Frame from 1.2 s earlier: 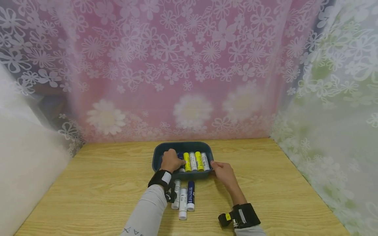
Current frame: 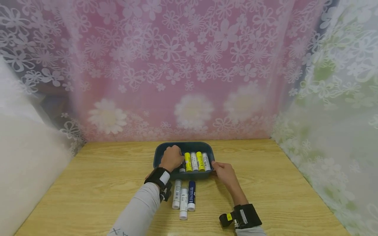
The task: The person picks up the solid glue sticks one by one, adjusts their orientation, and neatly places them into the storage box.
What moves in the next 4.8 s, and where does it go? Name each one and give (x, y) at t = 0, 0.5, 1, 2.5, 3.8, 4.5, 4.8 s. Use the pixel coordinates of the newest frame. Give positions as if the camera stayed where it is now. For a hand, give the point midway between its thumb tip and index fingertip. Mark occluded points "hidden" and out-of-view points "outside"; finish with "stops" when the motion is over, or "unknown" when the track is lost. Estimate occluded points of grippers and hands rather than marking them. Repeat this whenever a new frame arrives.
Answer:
left hand: (183, 159) (185, 156) (187, 154) (181, 167) (179, 190) stops

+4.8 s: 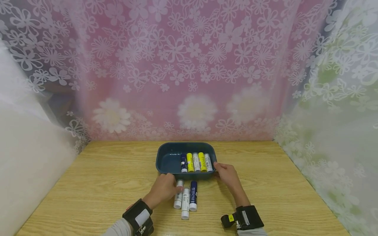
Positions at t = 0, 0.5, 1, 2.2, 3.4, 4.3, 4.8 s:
white glue stick: (178, 194) (177, 194) (173, 194) (174, 193) (172, 193) (171, 183) (172, 173)
left hand: (182, 191) (181, 190) (177, 190) (178, 190) (176, 191) (176, 183) (175, 172)

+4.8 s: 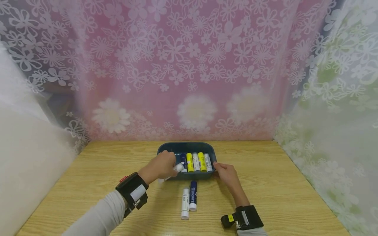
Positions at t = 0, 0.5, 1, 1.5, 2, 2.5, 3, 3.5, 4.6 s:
white glue stick: (172, 173) (171, 165) (174, 159) (179, 154) (178, 153) (178, 159) (178, 162) stops
left hand: (175, 172) (175, 163) (179, 159) (184, 154) (183, 148) (181, 154) (181, 159) stops

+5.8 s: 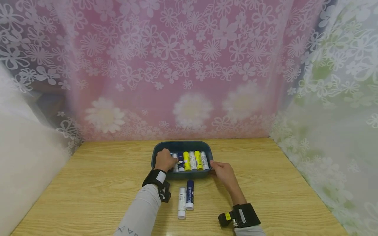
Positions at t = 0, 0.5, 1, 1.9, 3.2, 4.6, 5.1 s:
left hand: (178, 160) (176, 160) (177, 158) (173, 153) (187, 156) (186, 199) (184, 198)

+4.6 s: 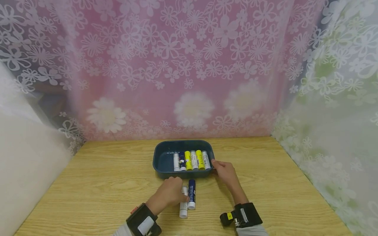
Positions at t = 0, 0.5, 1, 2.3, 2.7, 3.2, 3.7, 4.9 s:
white glue stick: (184, 203) (182, 201) (179, 199) (178, 198) (178, 198) (177, 198) (176, 197) (176, 176)
left hand: (187, 198) (186, 197) (184, 197) (182, 194) (182, 193) (181, 194) (181, 192) (181, 175)

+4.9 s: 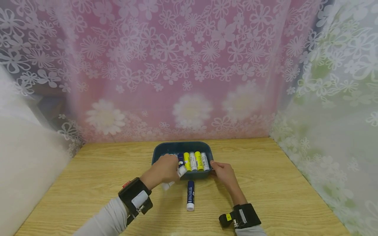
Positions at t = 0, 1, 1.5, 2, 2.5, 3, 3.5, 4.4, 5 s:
white glue stick: (175, 178) (168, 149) (167, 147) (170, 154) (170, 161) stops
left hand: (180, 176) (173, 151) (171, 145) (173, 150) (173, 158) (173, 161) stops

